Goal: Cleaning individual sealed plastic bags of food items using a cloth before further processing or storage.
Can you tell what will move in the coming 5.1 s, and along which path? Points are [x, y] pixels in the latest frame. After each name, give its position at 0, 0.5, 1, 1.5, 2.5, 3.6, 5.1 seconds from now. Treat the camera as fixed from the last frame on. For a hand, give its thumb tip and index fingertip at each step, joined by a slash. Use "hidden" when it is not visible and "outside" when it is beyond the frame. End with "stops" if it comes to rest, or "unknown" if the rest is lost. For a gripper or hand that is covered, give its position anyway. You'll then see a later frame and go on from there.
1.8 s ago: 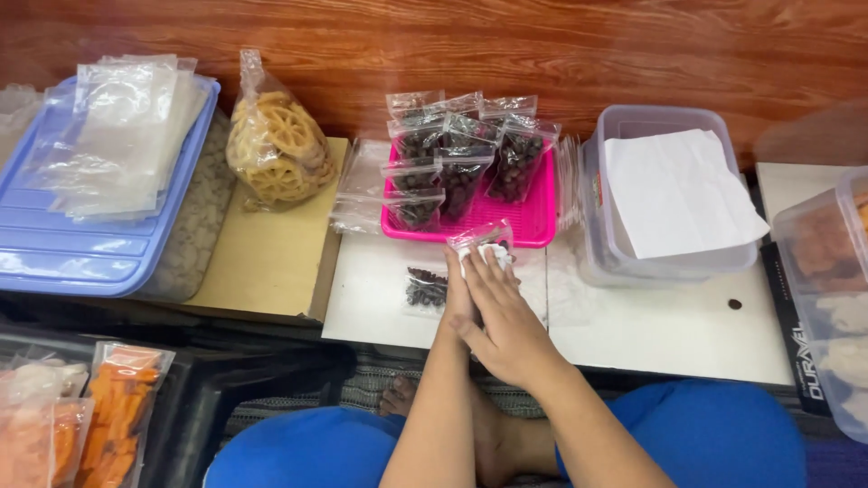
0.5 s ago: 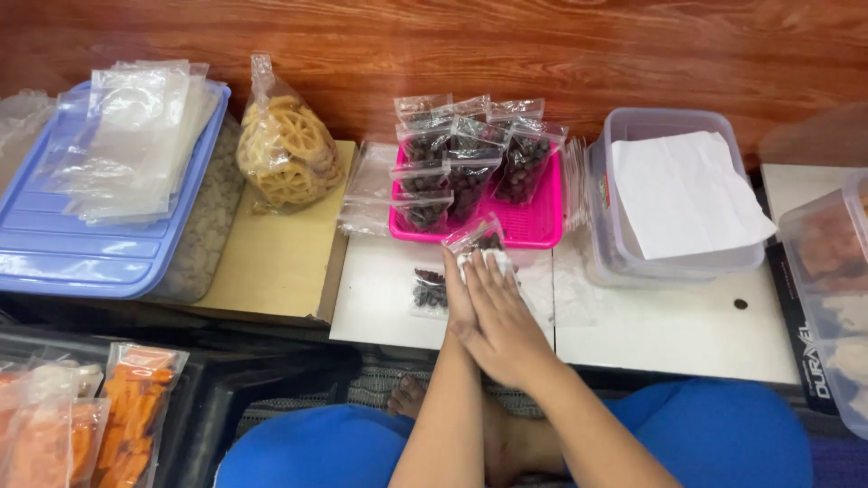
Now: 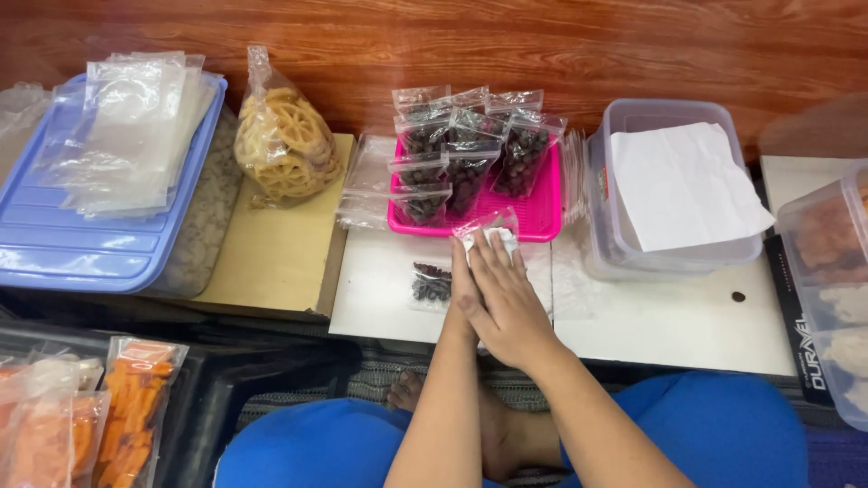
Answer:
small white cloth: [492, 240] [511, 225] [486, 250] [478, 270] [537, 265] [525, 226] [542, 215]
small clear bag of dark snacks: [486, 228] [487, 258] [464, 249] [448, 252] [491, 265] [514, 280] [505, 256]
small clear bag of dark snacks: [465, 180] [465, 180] [465, 180] [465, 180] [465, 180] [465, 180] [473, 222]
left hand: [451, 251]/[479, 241] [469, 228]/[496, 218] [418, 230]/[456, 211] [390, 232]/[431, 209] [493, 226]/[468, 227] [505, 275]/[493, 285] [500, 263]/[484, 236]
right hand: [454, 299]/[466, 246] [479, 270]/[497, 221] [464, 301]/[477, 245] [473, 332]/[468, 269] [521, 267]/[525, 253] [526, 219]/[528, 209] [550, 220]/[544, 195]

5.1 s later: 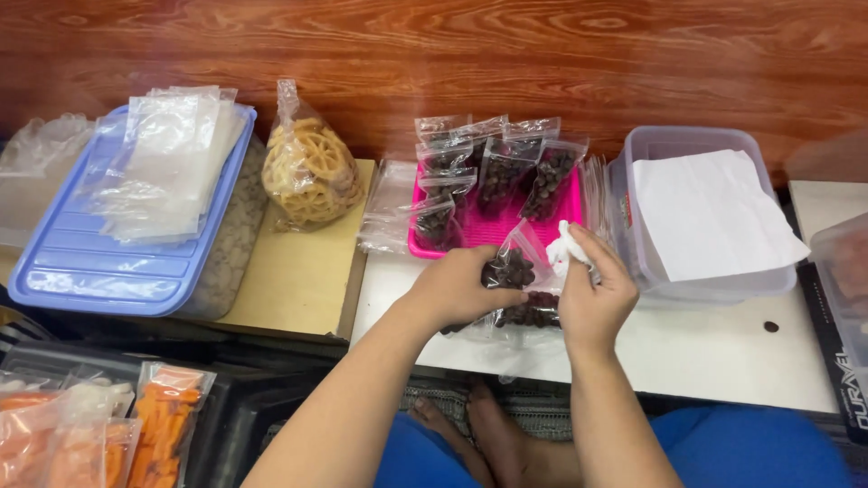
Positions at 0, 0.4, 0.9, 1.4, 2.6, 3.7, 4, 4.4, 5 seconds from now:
small white cloth: [567, 251] [505, 240] [490, 247] [499, 240] [496, 269] [527, 265] [526, 265] [457, 267] [483, 266]
small clear bag of dark snacks: [505, 271] [481, 277] [468, 282] [469, 285] [453, 305] [466, 312] [462, 307] [433, 276] [453, 280]
left hand: [525, 301]/[507, 270] [500, 304]/[492, 267] [479, 299]/[479, 264] [481, 302]/[490, 261] [485, 332]/[467, 294] [508, 252]/[513, 260] [487, 246]/[492, 253] [448, 222]/[455, 226] [469, 228]/[465, 205]
right hand: [575, 255]/[569, 231] [487, 269]/[503, 229] [444, 285]/[487, 238] [476, 250]/[497, 233] [490, 285]/[492, 264] [527, 275]/[528, 252] [517, 267]/[518, 252] [431, 312]/[453, 258] [467, 289]/[483, 250]

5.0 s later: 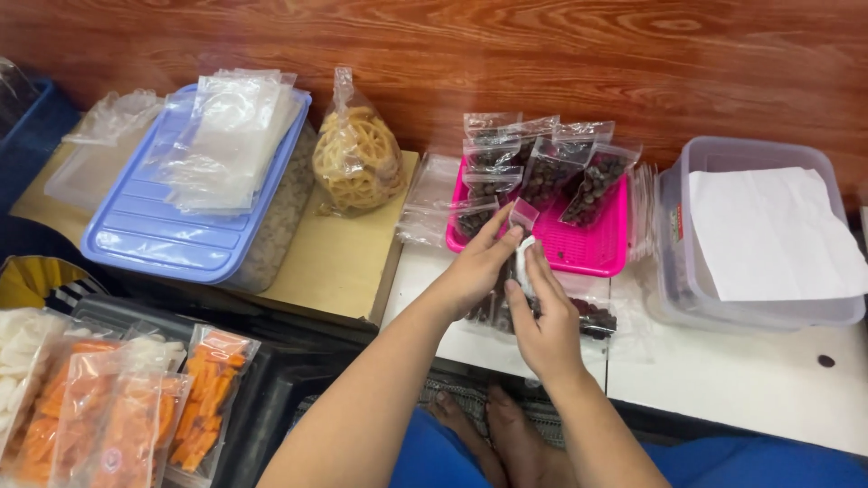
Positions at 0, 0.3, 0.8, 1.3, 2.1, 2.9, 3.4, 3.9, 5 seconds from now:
small white cloth: [525, 264] [489, 279] [518, 269] [532, 269] [530, 277] [499, 265] [504, 254] [526, 247] [519, 269]
small clear bag of dark snacks: [506, 274] [485, 244] [498, 266] [502, 259] [497, 253] [489, 258] [494, 279] [499, 301] [486, 303]
left hand: [515, 225]/[511, 202] [471, 188]/[503, 185] [513, 222]/[496, 194] [510, 216]/[490, 218] [516, 220]/[514, 229] [455, 198]/[483, 208] [490, 202]/[514, 219] [499, 221]/[521, 256] [495, 216]/[520, 248]
right hand: [507, 286]/[526, 248] [467, 330]/[493, 263] [498, 302]/[520, 252] [517, 297]/[522, 264] [523, 290]/[525, 262] [464, 329]/[495, 256] [472, 310]/[496, 245] [509, 284]/[523, 238] [476, 314]/[523, 261]

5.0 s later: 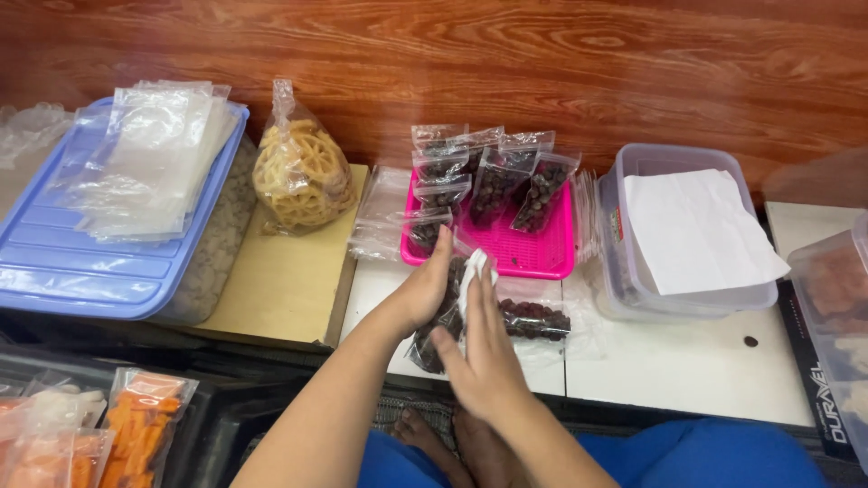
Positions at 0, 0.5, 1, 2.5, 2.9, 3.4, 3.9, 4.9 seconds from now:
small white cloth: [475, 275] [485, 279] [528, 271] [494, 285] [471, 289] [498, 265] [501, 263] [464, 298]
small clear bag of dark snacks: [443, 312] [461, 267] [475, 232] [453, 246] [473, 248] [480, 280] [463, 319] [430, 300]
left hand: [447, 224]/[474, 254] [415, 201]/[471, 221] [504, 227]/[478, 206] [462, 211]/[453, 220] [455, 212]/[460, 223] [487, 235]/[491, 247] [507, 264]/[506, 281] [415, 297]/[418, 277]
right hand: [434, 325]/[477, 267] [453, 325]/[483, 269] [520, 270]/[522, 260] [486, 300]/[509, 260] [461, 320]/[483, 269] [455, 320]/[484, 263] [501, 287]/[504, 250] [444, 302]/[456, 291]

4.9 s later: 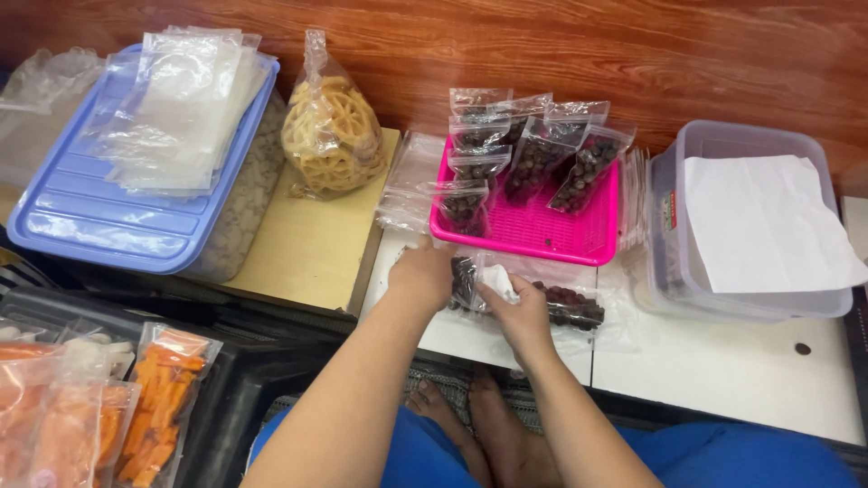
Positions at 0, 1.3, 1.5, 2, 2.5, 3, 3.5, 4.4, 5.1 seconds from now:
small white cloth: [495, 282] [504, 218] [541, 237] [580, 232] [527, 231] [527, 245] [546, 263] [543, 267] [484, 263]
small clear bag of dark snacks: [458, 281] [399, 258] stops
small clear bag of dark snacks: [461, 209] [466, 208] [506, 210] [502, 231] [490, 255] [481, 278] [477, 293] [473, 298] [472, 272]
left hand: [443, 276]/[447, 256] [480, 234]/[451, 208] [510, 237]/[486, 193] [518, 255]/[501, 211] [519, 280]/[516, 239] [511, 316]/[519, 254] [516, 315]/[497, 286] [517, 315]/[500, 294] [490, 207]/[492, 220]
right hand: [474, 284]/[487, 274] [498, 196]/[498, 193] [567, 196]/[548, 212] [611, 249]/[606, 237] [519, 253]/[534, 219] [519, 260]/[520, 236] [526, 260]/[525, 251] [518, 275]/[520, 258] [486, 278]/[493, 232]

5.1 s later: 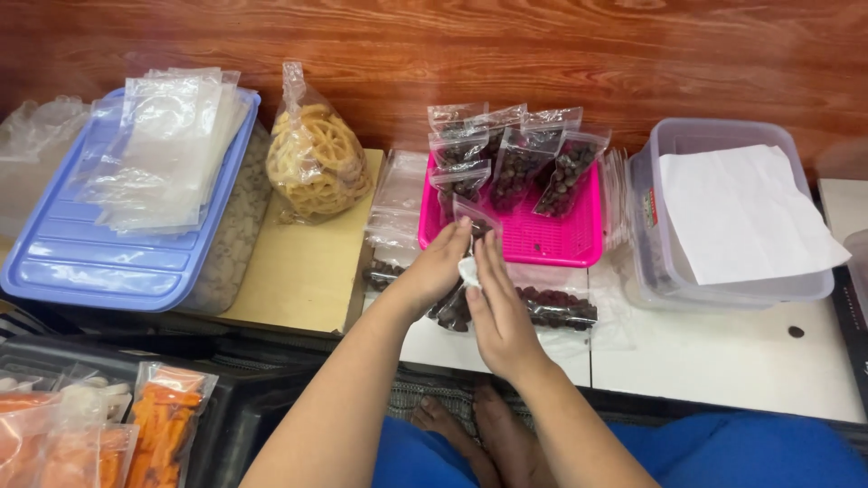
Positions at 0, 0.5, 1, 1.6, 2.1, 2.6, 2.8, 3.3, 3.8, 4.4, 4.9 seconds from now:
small white cloth: [469, 271] [496, 239] [483, 240] [465, 270] [486, 290] [509, 230] [507, 240] [532, 260] [547, 265] [542, 253] [536, 271]
small clear bag of dark snacks: [458, 281] [476, 280] [469, 297] [466, 242] [462, 248] [486, 280] [482, 298] [480, 307] [478, 315] stops
left hand: [470, 216]/[475, 228] [476, 222]/[488, 230] [490, 221]/[500, 229] [449, 198]/[465, 197] [426, 198]/[478, 213] [495, 227]/[507, 217] [504, 240]/[518, 245] [515, 268]/[524, 267] [507, 280]/[501, 282] [506, 280]/[507, 281] [509, 278]/[510, 285]
right hand: [472, 286]/[475, 240] [500, 251]/[500, 230] [476, 266]/[484, 221] [428, 322]/[471, 248] [483, 298]/[480, 278] [496, 259]/[516, 213] [498, 272]/[516, 222] [514, 286]/[513, 259] [525, 276]/[528, 266] [543, 250]/[533, 239] [547, 268]/[530, 246]

